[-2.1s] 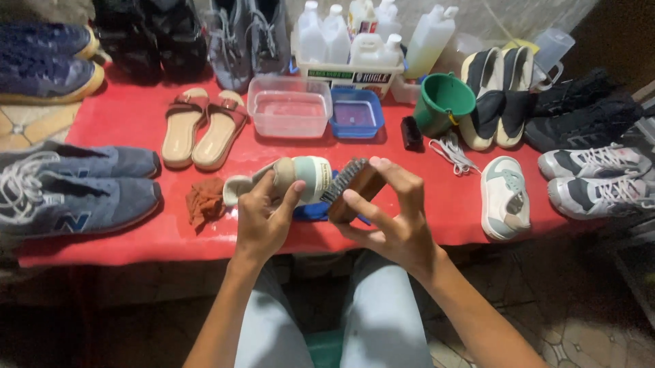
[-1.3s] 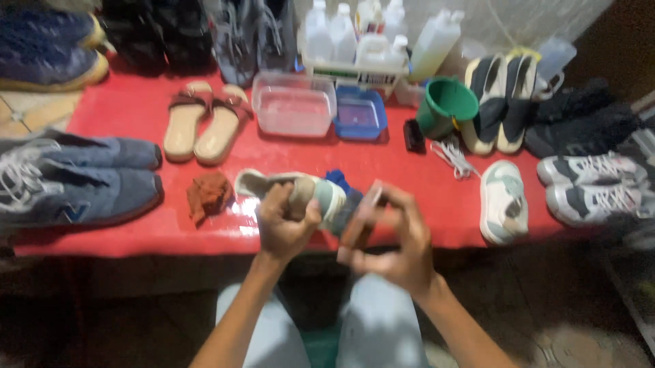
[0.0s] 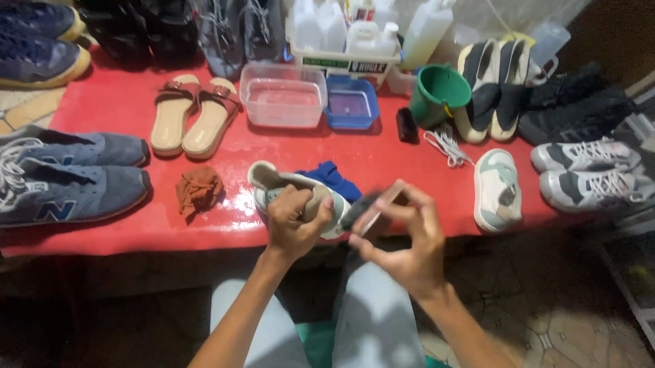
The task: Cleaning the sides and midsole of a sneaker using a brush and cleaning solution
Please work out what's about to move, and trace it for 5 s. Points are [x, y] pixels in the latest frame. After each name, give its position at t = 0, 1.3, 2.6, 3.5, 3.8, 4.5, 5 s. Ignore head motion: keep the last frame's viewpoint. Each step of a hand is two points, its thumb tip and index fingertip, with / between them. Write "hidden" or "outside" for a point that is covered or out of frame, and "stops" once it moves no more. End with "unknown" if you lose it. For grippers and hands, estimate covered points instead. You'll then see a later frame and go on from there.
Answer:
white and mint-green sneaker: [304, 202] [299, 201] [296, 206] [311, 209] [307, 207] [311, 210] [315, 211]
wooden scrub brush: [370, 210] [366, 217] [379, 209] [532, 217] [518, 211] [530, 216] [537, 215]
left hand: [328, 199]/[313, 214] [311, 199]/[296, 217] [290, 197]/[279, 206] [309, 206]/[292, 220] [303, 204]/[286, 218] [308, 208]/[288, 222] [311, 208]/[287, 223]
right hand: [355, 238]/[382, 205] [354, 237]/[376, 200] [330, 215]/[343, 194] [341, 246]/[350, 208] [341, 225]/[354, 199] [341, 229]/[347, 197] [339, 223]/[350, 196]

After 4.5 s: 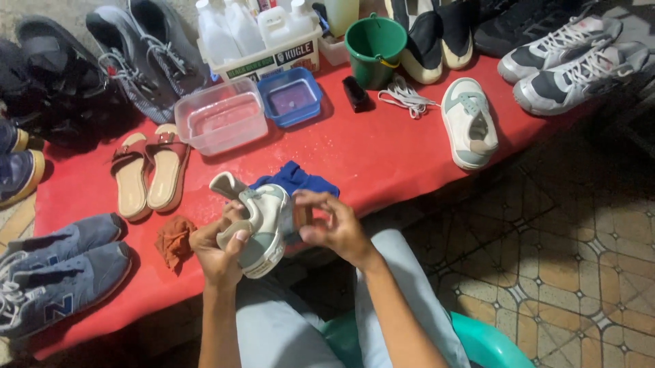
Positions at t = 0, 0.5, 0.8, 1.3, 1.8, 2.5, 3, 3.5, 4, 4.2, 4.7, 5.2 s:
white and mint-green sneaker: [258, 227] [260, 227] [258, 223] [246, 205] [232, 228] [249, 235] [255, 248] [248, 229] [248, 233] [249, 231] [256, 220] [251, 220]
wooden scrub brush: [300, 218] [303, 215] [298, 228] [311, 203] [359, 167] [349, 176] stops
blue cloth: [298, 181] [298, 181] [298, 181] [298, 181] [298, 181] [295, 184] [266, 218] [354, 193] [390, 171] [368, 203] [308, 262] [307, 255]
left hand: [249, 228]/[242, 246] [249, 229]/[239, 249] [244, 220]/[243, 240] [249, 219]/[246, 210] [223, 208]/[201, 189] [222, 198]/[217, 194] [231, 198]/[231, 200] [211, 197]/[209, 191] [212, 196]/[209, 190] [205, 195]/[201, 188] [215, 205]/[209, 197] [224, 208]/[219, 193]
right hand: [296, 233]/[297, 198] [292, 228]/[299, 195] [293, 275]/[293, 218] [294, 238]/[315, 196] [361, 136]/[365, 136] [304, 158]/[290, 161] [287, 263]/[291, 273] [374, 199]/[364, 205] [387, 177]/[393, 183] [345, 224]/[353, 218] [279, 234]/[294, 214] [315, 253]/[309, 258]

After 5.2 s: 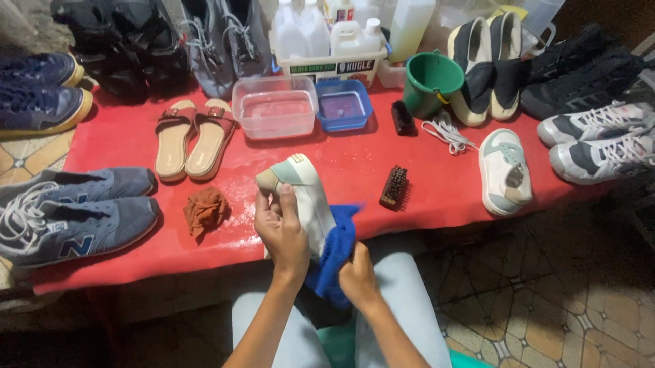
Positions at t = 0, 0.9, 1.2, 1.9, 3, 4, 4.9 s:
white and mint-green sneaker: [305, 206] [321, 201] [330, 210] [344, 213] [365, 227] [311, 212] [317, 212]
blue cloth: [334, 256] [345, 217] [347, 253] [364, 251] [392, 238] [330, 256] [340, 244]
left hand: [285, 188]/[281, 174] [325, 196]/[316, 177] [321, 196]/[319, 181] [340, 213]/[337, 200] [365, 229]/[364, 238] [294, 204]/[288, 186] [302, 187]/[307, 175]
right hand: [343, 255]/[335, 258] [336, 206]/[338, 181] [343, 241]/[337, 229] [370, 215]/[369, 199] [388, 212]/[384, 201] [337, 258]/[336, 224] [325, 230]/[331, 197]

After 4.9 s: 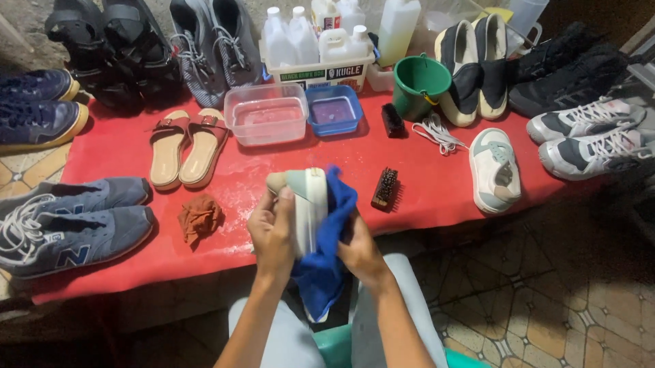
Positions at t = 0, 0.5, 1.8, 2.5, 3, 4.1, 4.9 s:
white and mint-green sneaker: [305, 215] [305, 221] [313, 223] [265, 207] [300, 217] [249, 227] [276, 202]
blue cloth: [327, 245] [328, 253] [361, 207] [285, 174] stops
left hand: [289, 191]/[294, 179] [289, 190]/[291, 178] [337, 231]/[332, 224] [282, 258]/[291, 260] [241, 278]/[274, 243] [222, 233]/[242, 224] [268, 195]/[279, 192]
right hand: [313, 232]/[320, 200] [327, 229]/[329, 208] [368, 168]/[362, 172] [303, 185]/[317, 151] [332, 196]/[293, 193] [318, 201]/[315, 174] [381, 201]/[404, 171]

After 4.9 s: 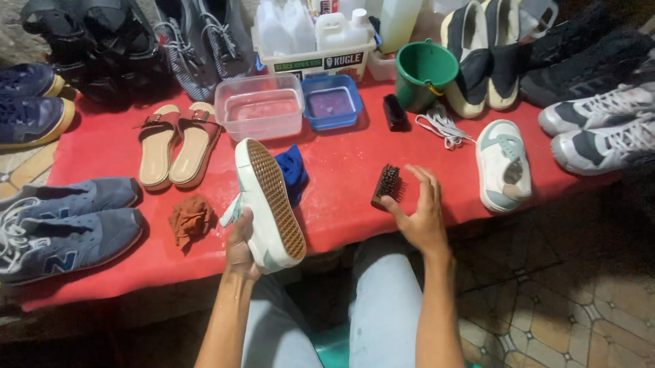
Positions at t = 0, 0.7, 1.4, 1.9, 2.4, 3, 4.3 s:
white and mint-green sneaker: [266, 206] [277, 212] [282, 214] [302, 206] [303, 200] [311, 207] [296, 217]
wooden scrub brush: [387, 186] [382, 159] [317, 163] [327, 93] [325, 86] [261, 98] [276, 65]
left hand: [257, 200]/[269, 196] [274, 216]/[274, 205] [256, 217]/[269, 201] [289, 226]/[299, 221] [318, 192]/[316, 163] [302, 226]/[303, 221] [302, 234]/[301, 218]
right hand: [379, 205]/[403, 172] [375, 179]/[385, 140] [329, 178]/[321, 146] [311, 95]/[333, 79] [310, 91]/[329, 74] [245, 98]/[262, 79] [261, 71]/[273, 51]

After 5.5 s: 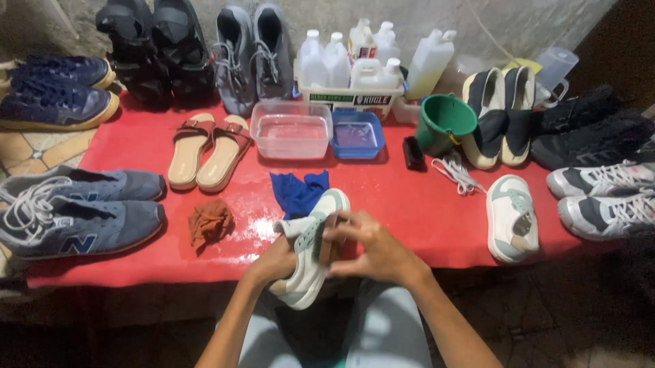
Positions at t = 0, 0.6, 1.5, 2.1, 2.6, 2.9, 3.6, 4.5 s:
white and mint-green sneaker: [310, 248] [314, 250] [315, 250] [318, 249] [327, 250] [331, 246] [332, 248] [325, 245]
wooden scrub brush: [331, 240] [332, 231] [334, 230] [344, 230] [363, 221] [369, 206] [367, 220] [371, 204]
left hand: [323, 259]/[329, 237] [318, 257]/[326, 241] [317, 254]/[325, 239] [325, 257]/[330, 246] [327, 264]/[314, 266] [327, 268]/[313, 269] [332, 266]/[325, 265] [326, 259]/[320, 256]
right hand: [329, 277]/[326, 239] [322, 255]/[325, 218] [321, 252]/[323, 216] [342, 261]/[339, 225] [356, 244]/[360, 208] [356, 238]/[362, 198] [360, 247]/[358, 209] [366, 231]/[365, 199]

